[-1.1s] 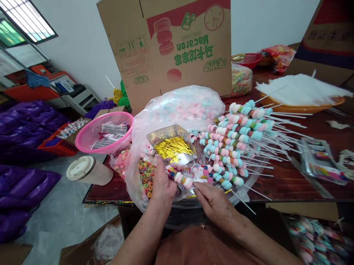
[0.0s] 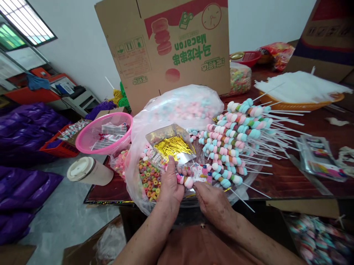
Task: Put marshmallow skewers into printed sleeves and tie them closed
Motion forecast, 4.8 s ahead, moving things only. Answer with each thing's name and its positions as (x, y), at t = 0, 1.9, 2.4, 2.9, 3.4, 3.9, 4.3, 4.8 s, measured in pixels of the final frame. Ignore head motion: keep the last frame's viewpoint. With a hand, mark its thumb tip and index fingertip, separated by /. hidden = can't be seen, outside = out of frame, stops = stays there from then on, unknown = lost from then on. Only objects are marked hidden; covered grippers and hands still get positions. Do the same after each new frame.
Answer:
pastel marshmallow skewer: (180, 179) hidden hidden (163, 235) (157, 223) (152, 211) (151, 202) (151, 193)
clear printed sleeve: (170, 171) hidden hidden (163, 235) (157, 224) (151, 213) (151, 204) (151, 196)

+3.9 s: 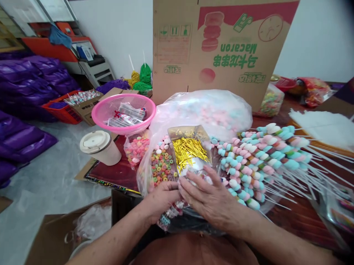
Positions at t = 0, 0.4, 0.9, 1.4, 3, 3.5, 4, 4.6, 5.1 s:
pastel marshmallow skewer: (171, 212) (170, 201) (168, 190) (172, 194) (190, 183) (198, 177) outside hidden hidden
clear printed sleeve: (170, 214) (169, 204) (167, 194) (172, 197) (190, 181) (199, 172) outside hidden hidden
clear printed sleeve: hidden hidden hidden hidden hidden hidden hidden (207, 178) (223, 184)
left hand: (189, 192)/(189, 198) (181, 197)/(182, 201) (173, 174)/(169, 173) (179, 175)/(175, 176) unknown
right hand: (198, 197)/(186, 190) (191, 189)/(194, 203) (196, 153)/(195, 156) (201, 156)/(199, 160) (203, 188)/(200, 192) (194, 196)/(198, 207) outside (253, 205)/(245, 198) (229, 191)/(228, 194)

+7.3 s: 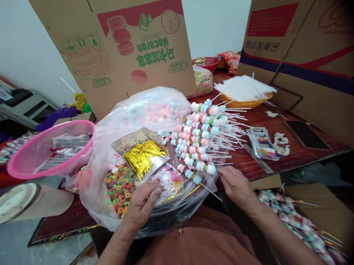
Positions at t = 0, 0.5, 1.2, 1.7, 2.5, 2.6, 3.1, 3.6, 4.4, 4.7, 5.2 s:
clear printed sleeve: (161, 191) (168, 191) (157, 180) (156, 179) (158, 188) (156, 190) (137, 231) (126, 230) (111, 227) (125, 210) (139, 214)
pastel marshmallow skewer: (200, 166) (198, 186) (158, 182) (156, 180) (156, 190) (155, 192) (137, 230) (126, 227) (112, 223) (126, 207) (139, 211)
gold twist tie: hidden hidden hidden hidden hidden hidden hidden hidden (136, 161) (130, 184) (136, 190)
left hand: (157, 191)/(163, 190) (159, 191)/(164, 192) (149, 158)/(151, 166) (167, 174)/(179, 184) (163, 189)/(167, 189) (162, 190)/(166, 193) (158, 201)/(156, 210) (147, 218)/(150, 215) (115, 199)/(120, 199) (124, 188)/(129, 184) (143, 190)/(148, 190)
right hand: (222, 176)/(215, 174) (228, 182)/(216, 181) (182, 199)/(176, 203) (173, 195)/(171, 204) (172, 176)/(171, 170) (166, 182)/(167, 179) (155, 200)/(142, 196) (154, 213)/(157, 219) (139, 163)/(140, 167) (132, 188)/(136, 191) (139, 191)/(130, 182)

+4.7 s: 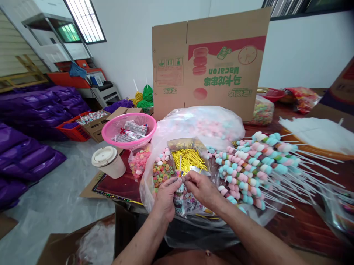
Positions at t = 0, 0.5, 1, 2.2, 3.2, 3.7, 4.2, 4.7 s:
clear printed sleeve: (179, 199) (191, 208) (189, 211) (204, 189) hidden hidden hidden hidden
pastel marshmallow skewer: (179, 197) (191, 206) (189, 209) (204, 192) hidden hidden hidden hidden
gold twist tie: (184, 178) (191, 186) (193, 190) hidden hidden hidden hidden hidden
clear printed sleeve: hidden hidden hidden hidden (210, 192) (206, 197) (219, 212) (220, 207)
left hand: (184, 179)/(183, 178) (198, 189)/(201, 192) (198, 194)/(198, 192) (196, 193)/(201, 207) (205, 188)/(202, 186) (206, 198)/(201, 200) (223, 215)/(216, 215) (221, 215)/(213, 219)
right hand: (185, 183)/(187, 187) (195, 188)/(186, 176) (196, 193)/(193, 192) (208, 197)/(213, 209) outside (214, 196)/(219, 204) (227, 208)/(233, 222) (235, 202)/(240, 221)

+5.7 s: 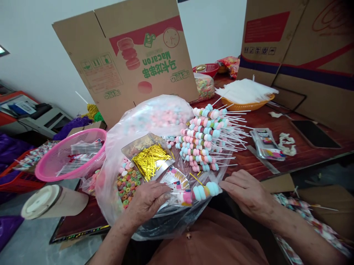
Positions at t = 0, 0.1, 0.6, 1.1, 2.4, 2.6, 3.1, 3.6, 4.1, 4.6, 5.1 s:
clear printed sleeve: (177, 197) (176, 189) (164, 181) (165, 176) (162, 180) (160, 183) (157, 184) (162, 181) (160, 182) (155, 181) (160, 180)
pastel marshmallow skewer: (200, 193) (192, 185) (167, 183) (170, 179) (167, 184) (165, 185) (162, 188) (167, 182) (165, 185) stops
left hand: (167, 194)/(172, 192) (167, 186)/(170, 181) (150, 163)/(158, 171) (151, 167)/(159, 168) (145, 165)/(155, 166) (146, 164)/(149, 163) (141, 165)/(152, 173) (150, 163)/(160, 172) (149, 165)/(157, 166) (145, 167)/(154, 171) (158, 164)/(164, 174)
right hand: (228, 187)/(217, 187) (222, 188)/(213, 188) (183, 194)/(182, 203) (184, 192)/(183, 200) (184, 193)/(182, 201) (184, 193)/(183, 200) (176, 199)/(183, 211) (187, 189)/(183, 193) (179, 194)/(183, 205) (184, 198)/(178, 198) (181, 202)/(179, 209)

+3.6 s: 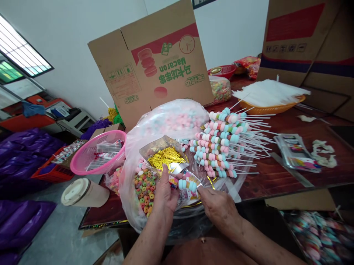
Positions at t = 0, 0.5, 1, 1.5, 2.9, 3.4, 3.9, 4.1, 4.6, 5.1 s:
clear printed sleeve: (178, 183) (176, 183) (171, 182) (176, 182) hidden (177, 180) (173, 183) (179, 179) (176, 186) (171, 179)
pastel marshmallow skewer: (183, 185) (181, 187) (180, 189) (182, 190) (176, 184) (175, 180) (173, 183) (178, 179) (175, 186) (173, 181)
left hand: (167, 164)/(176, 174) (165, 166)/(173, 167) (161, 168)/(170, 173) (174, 166)/(180, 176) unknown
right hand: (203, 193)/(199, 197) (196, 198)/(199, 209) (201, 202)/(195, 201) (198, 206)/(195, 212) (197, 200)/(198, 210) (196, 196)/(204, 210) (199, 198)/(200, 207) (199, 195)/(209, 209) (201, 200)/(207, 213) (198, 203)/(200, 214)

